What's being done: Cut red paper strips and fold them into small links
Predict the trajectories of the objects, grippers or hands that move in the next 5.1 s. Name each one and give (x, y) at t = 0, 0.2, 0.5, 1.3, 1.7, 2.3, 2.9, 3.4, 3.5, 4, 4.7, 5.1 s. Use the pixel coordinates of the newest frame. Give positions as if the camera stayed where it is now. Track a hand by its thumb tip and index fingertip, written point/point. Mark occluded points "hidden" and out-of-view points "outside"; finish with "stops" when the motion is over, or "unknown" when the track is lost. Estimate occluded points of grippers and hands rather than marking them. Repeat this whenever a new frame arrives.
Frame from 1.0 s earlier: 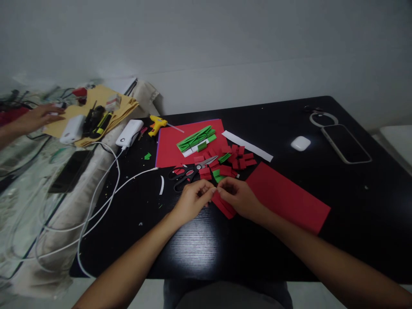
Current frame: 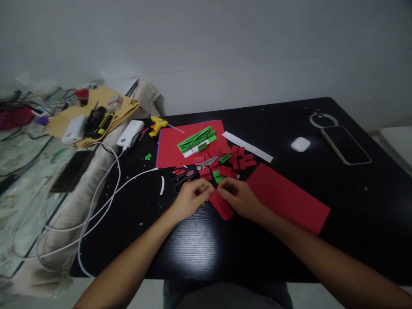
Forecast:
creased red paper strip: (221, 205) (223, 207) (224, 207) (221, 202) (221, 198) (212, 199) (211, 207) (211, 206) (210, 205) (209, 199) (210, 196) (208, 195)
left hand: (214, 190)/(214, 193) (215, 191)/(215, 195) (214, 190)/(213, 194) (212, 184)/(214, 187) (214, 189)/(211, 182) (210, 184)/(211, 182) (214, 189)/(214, 187) (213, 189)/(211, 186) (212, 188)/(211, 185) (215, 189)/(214, 182) (213, 188)/(213, 187) (215, 194)/(219, 193)
right hand: (219, 189)/(219, 192) (218, 191)/(219, 194) (220, 191)/(219, 194) (219, 186)/(220, 189) (218, 187)/(218, 181) (217, 185)/(216, 184) (216, 191)/(217, 183) (218, 189)/(215, 188) (218, 189)/(214, 187) (217, 188)/(216, 183) stops

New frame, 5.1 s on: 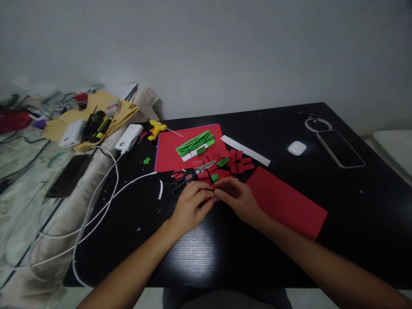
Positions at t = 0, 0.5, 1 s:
creased red paper strip: (207, 199) (211, 212) (219, 208)
left hand: (214, 198)/(217, 197) (213, 190)/(216, 187) (215, 191)/(210, 190)

